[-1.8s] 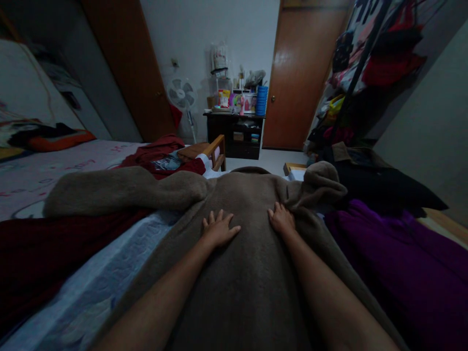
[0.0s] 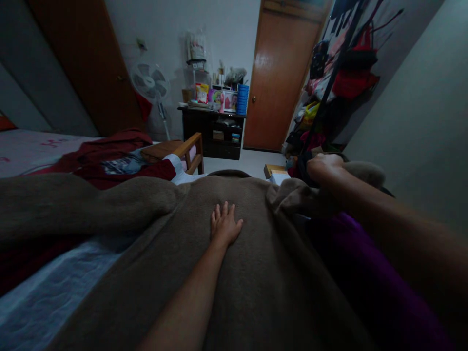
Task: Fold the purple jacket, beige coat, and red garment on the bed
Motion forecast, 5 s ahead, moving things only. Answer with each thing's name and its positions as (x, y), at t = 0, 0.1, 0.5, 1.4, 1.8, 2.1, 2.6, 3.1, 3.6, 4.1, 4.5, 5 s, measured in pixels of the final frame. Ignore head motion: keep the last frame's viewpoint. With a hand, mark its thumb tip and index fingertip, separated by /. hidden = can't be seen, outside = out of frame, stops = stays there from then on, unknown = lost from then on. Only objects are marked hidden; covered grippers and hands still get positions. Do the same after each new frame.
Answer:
beige fleece coat: (233, 244) (233, 244) (233, 245) (234, 244) (233, 247) (234, 248) (233, 247) (232, 239) (231, 237) stops
right hand: (305, 173)/(308, 171) (316, 171)/(319, 172) (276, 190)/(280, 181) (269, 202)/(269, 193) (282, 198)/(279, 197) (301, 215)/(293, 214) (295, 209)/(294, 210) (236, 200)/(240, 192) (249, 191)/(257, 186) (256, 181)/(259, 185) (258, 184)/(258, 181) (240, 193)/(242, 187)

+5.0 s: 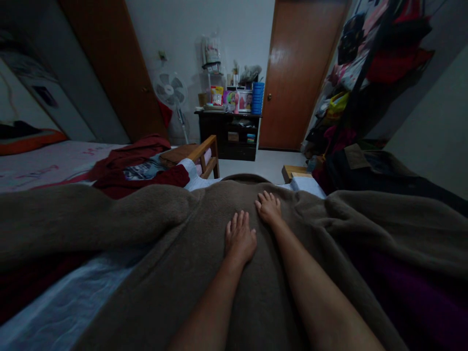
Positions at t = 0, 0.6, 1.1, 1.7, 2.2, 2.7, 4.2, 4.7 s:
beige fleece coat: (249, 249) (245, 248) (243, 247) (243, 246) (244, 247) (242, 246) stops
left hand: (252, 230)/(248, 214) (247, 222)/(241, 209) (226, 199)/(219, 193) (209, 196)/(204, 190) (227, 212)/(228, 206) (201, 183)/(203, 181) (244, 208)/(234, 198) (244, 208)/(235, 199)
right hand: (257, 201)/(259, 193) (252, 209)/(255, 200) (252, 209)/(255, 200) (252, 209)/(255, 200) (252, 209)/(255, 200) (252, 209)/(255, 200) (256, 198)/(264, 188) (268, 185)/(272, 180)

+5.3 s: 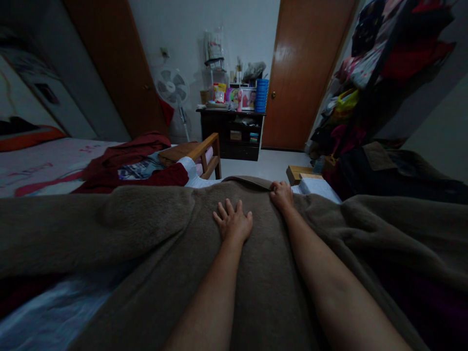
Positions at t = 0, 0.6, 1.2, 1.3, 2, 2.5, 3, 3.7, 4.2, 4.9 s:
right hand: (273, 190)/(271, 188) (266, 189)/(275, 188) (272, 188)/(275, 184) (270, 188)/(276, 184) (262, 191)/(271, 183) (290, 193)/(287, 193) (264, 194)/(264, 191) (258, 223)/(264, 210) (259, 226)/(264, 213) (259, 226)/(263, 213)

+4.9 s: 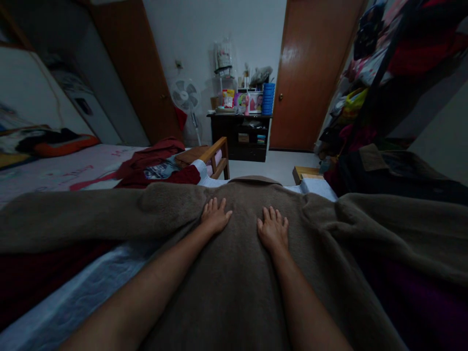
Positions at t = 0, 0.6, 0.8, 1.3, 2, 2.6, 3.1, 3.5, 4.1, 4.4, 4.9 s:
beige fleece coat: (247, 246) (245, 252) (244, 253) (243, 256) (241, 257) (241, 259) (242, 258) (242, 254) (249, 250) (250, 251) (244, 261)
left hand: (231, 211)/(223, 200) (207, 220)/(211, 218) (187, 218)/(197, 213) (182, 220)/(197, 213) (180, 222)/(184, 222) (167, 206)/(171, 208) (210, 236)/(209, 220) (218, 231)/(208, 218) (249, 211)/(242, 200) (254, 219)/(248, 207) (261, 292)/(254, 258)

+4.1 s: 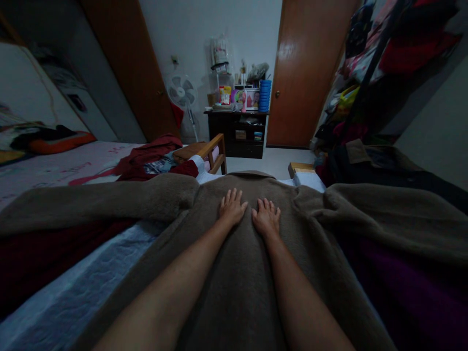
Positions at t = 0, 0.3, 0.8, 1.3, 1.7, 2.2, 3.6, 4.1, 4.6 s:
beige fleece coat: (244, 237) (246, 238) (240, 246) (240, 259) (241, 270) (238, 280) (242, 288) (246, 291) (244, 292)
left hand: (244, 202)/(238, 193) (249, 209)/(243, 199) (254, 270)/(248, 243) (252, 279)/(247, 250) (253, 348)/(248, 293) outside/(240, 302) outside/(267, 348) (341, 341)/(318, 272) unknown
right hand: (254, 209)/(259, 200) (259, 209)/(260, 203) (258, 212)/(260, 206) (257, 255)/(261, 237) (260, 308)/(263, 275) outside/(277, 339) (428, 261)/(467, 239) (372, 260)/(358, 222) (366, 341)/(338, 297)

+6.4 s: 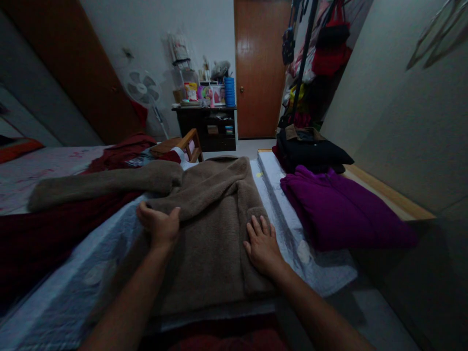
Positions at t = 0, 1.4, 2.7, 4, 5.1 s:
beige fleece coat: (206, 216) (203, 219) (213, 209) (213, 205) (213, 202)
left hand: (180, 206)/(158, 195) (245, 230)/(247, 216) (224, 193)/(227, 184) (221, 183)/(222, 188) (221, 186)/(222, 192)
right hand: (245, 242)/(246, 225) (255, 257)/(248, 237) (239, 196)/(238, 189) (241, 175)/(238, 173) (236, 169)/(240, 165)

